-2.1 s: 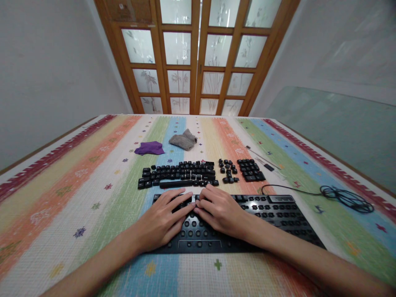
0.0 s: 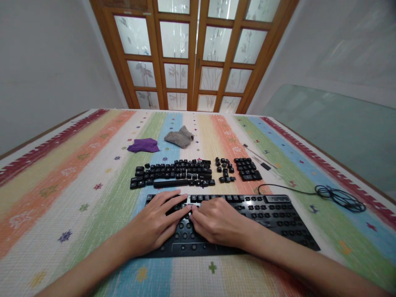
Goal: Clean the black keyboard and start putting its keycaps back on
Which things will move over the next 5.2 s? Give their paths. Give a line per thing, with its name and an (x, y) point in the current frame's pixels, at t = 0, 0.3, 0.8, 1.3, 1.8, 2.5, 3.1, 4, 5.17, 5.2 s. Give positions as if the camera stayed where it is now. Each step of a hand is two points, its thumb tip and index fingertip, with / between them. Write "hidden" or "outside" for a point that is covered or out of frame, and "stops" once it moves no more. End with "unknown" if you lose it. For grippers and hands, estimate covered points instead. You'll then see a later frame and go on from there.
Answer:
black keycap: hidden hidden hidden hidden (181, 156) (199, 199) (195, 199) (197, 198) stops
left hand: (173, 218)/(192, 210) (174, 218)/(192, 211) (176, 219)/(191, 209) (176, 221)/(191, 210) (175, 219)/(190, 207) (191, 210)/(194, 209) (188, 212)/(194, 212) stops
right hand: (194, 217)/(198, 221) (194, 218)/(197, 219) (186, 176)/(188, 180) (175, 161)/(175, 164) (174, 159)/(174, 160) (201, 213)/(197, 213) (201, 210)/(197, 203) (199, 211)/(201, 213) (208, 211)/(205, 215) (208, 210)/(206, 215)

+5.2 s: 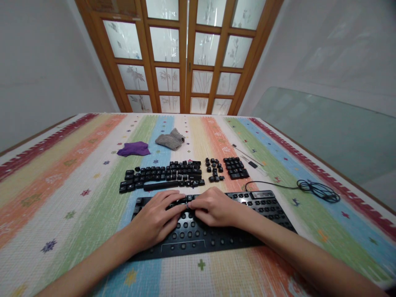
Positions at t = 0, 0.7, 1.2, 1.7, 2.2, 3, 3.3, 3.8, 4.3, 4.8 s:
black keycap: hidden hidden hidden hidden (172, 160) (188, 199) (189, 199) (190, 199) (192, 199) hidden
right hand: (198, 210)/(196, 215) (202, 209)/(195, 215) (176, 163)/(174, 164) (170, 162)/(168, 164) (169, 160)/(169, 161) (192, 208)/(189, 209) (192, 212)/(190, 211) (194, 211)/(192, 211) (196, 212)/(192, 210) (197, 214)/(197, 215)

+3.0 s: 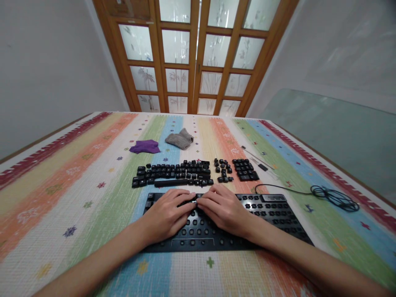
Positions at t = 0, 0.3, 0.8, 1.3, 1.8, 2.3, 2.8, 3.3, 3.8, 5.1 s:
right hand: (201, 205)/(198, 207) (201, 209)/(199, 208) (203, 208)/(201, 208) (205, 210)/(201, 207) (207, 212)/(205, 213) (206, 216)/(203, 209) (205, 218)/(204, 211) (204, 222)/(203, 208) (204, 217)/(208, 217) (187, 159)/(183, 154)

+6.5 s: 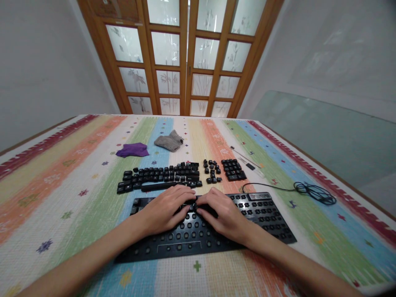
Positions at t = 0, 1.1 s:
right hand: (201, 209)/(198, 209) (198, 211)/(200, 217)

